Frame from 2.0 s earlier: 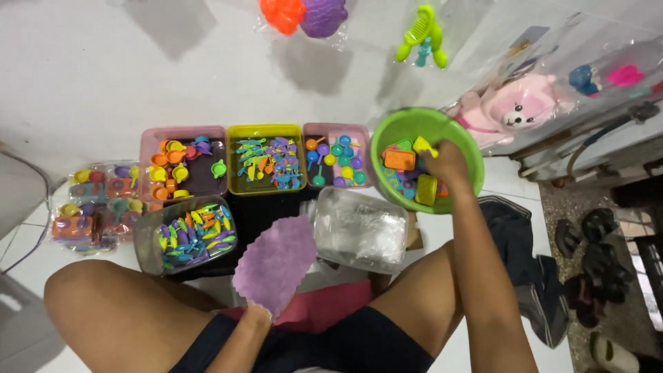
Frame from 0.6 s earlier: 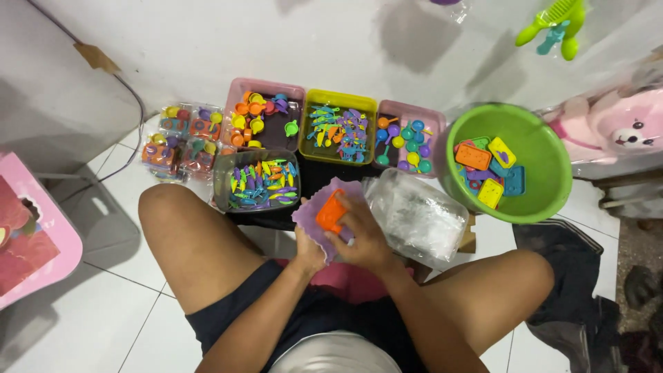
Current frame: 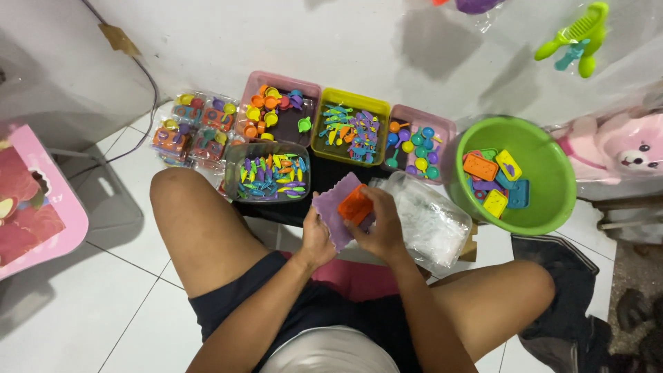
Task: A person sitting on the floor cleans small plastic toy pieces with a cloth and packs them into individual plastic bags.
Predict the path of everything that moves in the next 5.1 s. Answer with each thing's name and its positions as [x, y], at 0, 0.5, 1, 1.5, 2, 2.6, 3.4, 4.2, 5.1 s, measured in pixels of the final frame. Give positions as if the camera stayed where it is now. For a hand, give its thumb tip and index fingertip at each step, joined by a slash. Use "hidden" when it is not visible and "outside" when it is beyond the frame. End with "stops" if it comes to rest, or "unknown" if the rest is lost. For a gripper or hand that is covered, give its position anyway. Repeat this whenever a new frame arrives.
purple cloth: [334, 205] [334, 207] [340, 205] [341, 204] [341, 206] [338, 208] [338, 200] [338, 205] [346, 215]
orange rectangular plastic toy piece: [355, 205] [351, 215] [352, 220] [357, 206] [361, 199] [360, 207] [348, 216] [358, 209] [367, 203]
left hand: [313, 189]/[337, 199] [316, 190]/[336, 208] [327, 192]/[357, 193] [322, 191]/[354, 190] [318, 197]/[352, 201] [314, 187]/[351, 190] [315, 194]/[349, 199] [319, 180]/[354, 196] [328, 193]/[345, 202]
right hand: [343, 225]/[359, 192] [341, 236]/[358, 194] [348, 240]/[360, 195] [346, 226]/[362, 190] [344, 218]/[368, 188] [346, 226]/[367, 187] [337, 232]/[356, 194] [351, 228]/[366, 190] [351, 221]/[373, 192]

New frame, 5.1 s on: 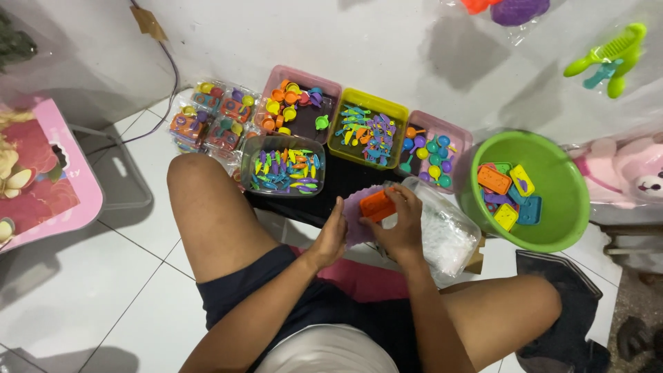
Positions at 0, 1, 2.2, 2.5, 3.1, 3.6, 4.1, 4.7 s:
purple cloth: [356, 214] [355, 217] [347, 208] [348, 208] [350, 217] [350, 201] [356, 214] [373, 203]
orange rectangular plastic toy piece: [377, 204] [364, 209] [366, 207] [371, 204] [357, 209] [356, 208] stops
left hand: [341, 191]/[355, 202] [338, 191]/[366, 195] [329, 188]/[353, 188] [326, 189]/[359, 187] [330, 190]/[363, 191] [349, 205]/[356, 199] [350, 206]/[352, 196] [359, 208]/[362, 206]
right hand: [359, 221]/[384, 194] [349, 225]/[371, 196] [351, 225]/[370, 194] [355, 220]/[375, 191] [343, 227]/[366, 194] [340, 229]/[367, 193] [386, 202]/[371, 204] [394, 209]/[394, 206]

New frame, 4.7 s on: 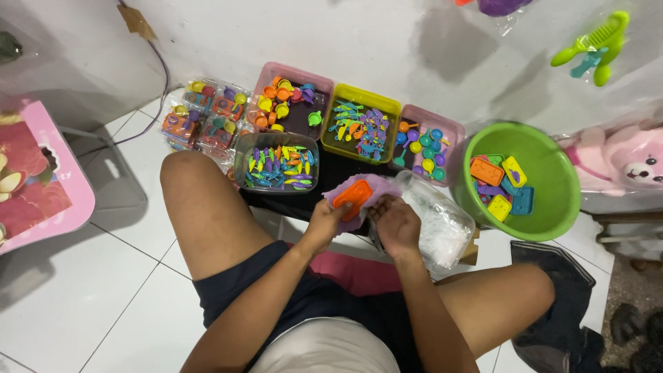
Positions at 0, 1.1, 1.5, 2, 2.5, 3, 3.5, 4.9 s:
purple cloth: [368, 197] [374, 197] [401, 195] [402, 194] [391, 195] [372, 195] [384, 196] [366, 192]
orange rectangular plastic toy piece: [352, 198] [357, 205] [380, 200] [375, 205] [355, 199] [363, 194] [351, 192] [351, 191]
left hand: [354, 202]/[356, 200] [360, 210]/[356, 211] [300, 188]/[277, 191] [351, 201]/[351, 184] [358, 206]/[357, 186] [362, 207]/[358, 185] [349, 199]/[342, 177] [350, 200]/[353, 188]
right hand: [388, 202]/[388, 199] [377, 198]/[378, 203] [403, 191]/[405, 199] [395, 195]/[399, 199] [388, 202]/[388, 200] [377, 207]/[370, 202] [405, 201]/[399, 198] [363, 215]/[357, 208]

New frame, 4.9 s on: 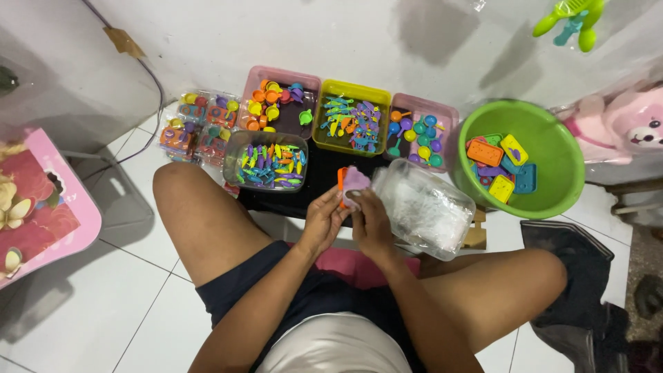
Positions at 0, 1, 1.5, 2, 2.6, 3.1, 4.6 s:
purple cloth: [355, 184] [356, 193] [365, 195] [356, 198] [354, 200] [350, 206] [337, 212]
orange rectangular plastic toy piece: [342, 185] [343, 184] [344, 187] [334, 185] [321, 181] [339, 192] [327, 189]
left hand: [341, 194]/[344, 182] [337, 192]/[338, 181] [334, 191]/[337, 178] [334, 190]/[325, 169] [308, 181]/[311, 167] [332, 198]/[329, 172] [315, 182]/[323, 167]
right hand: [354, 207]/[348, 201] [358, 209]/[349, 203] [379, 199]/[373, 194] [374, 201]/[370, 195] [376, 198]/[373, 194] [340, 211]/[350, 207] [345, 215]/[342, 208]

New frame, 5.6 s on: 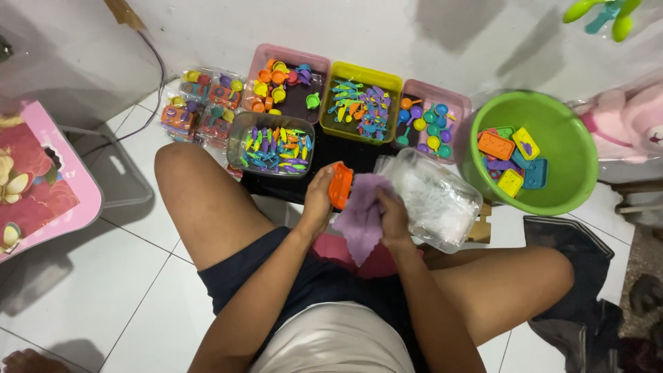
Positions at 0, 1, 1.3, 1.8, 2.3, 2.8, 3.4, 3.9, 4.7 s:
purple cloth: [363, 216] [351, 236] [360, 190] [342, 198] [345, 202] [351, 202] [365, 201] [362, 210] [361, 206]
orange rectangular plastic toy piece: [340, 184] [333, 183] [338, 184] [336, 185] [340, 189] [344, 190] [335, 184] [354, 170] [343, 176]
left hand: [332, 167]/[342, 159] [324, 167]/[338, 157] [331, 172]/[344, 160] [313, 163]/[346, 166] [313, 165]/[353, 170] [325, 168]/[353, 170] [320, 159]/[343, 161] [359, 187]/[344, 152] [331, 169]/[339, 150]
right hand: [376, 192]/[373, 189] [352, 218]/[346, 222] [363, 207]/[359, 202] [346, 216]/[338, 189] [345, 216]/[340, 193] [346, 214]/[346, 202] [361, 199]/[363, 196] [360, 196]/[362, 196] [368, 197]/[366, 187]

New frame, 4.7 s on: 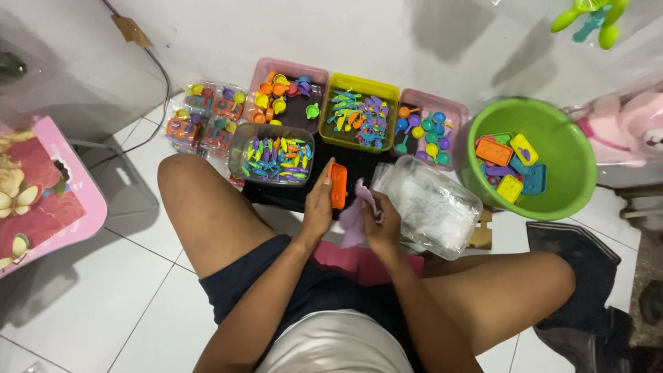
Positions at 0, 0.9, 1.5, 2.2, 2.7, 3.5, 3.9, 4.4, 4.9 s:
purple cloth: [357, 214] [350, 230] [342, 229] [344, 226] [343, 216] [354, 211] [347, 206] stops
left hand: [327, 179]/[334, 160] [331, 181]/[340, 164] [326, 184]/[338, 173] [327, 188]/[341, 176] [328, 186]/[341, 176] [329, 186]/[343, 183] [335, 185]/[346, 207] [337, 188]/[348, 178] [329, 184]/[342, 172]
right hand: [364, 205]/[362, 196] [356, 210]/[350, 204] [343, 220]/[338, 208] [344, 225]/[337, 217] [355, 225]/[341, 213] [359, 216]/[352, 197] [349, 222]/[340, 195] stops

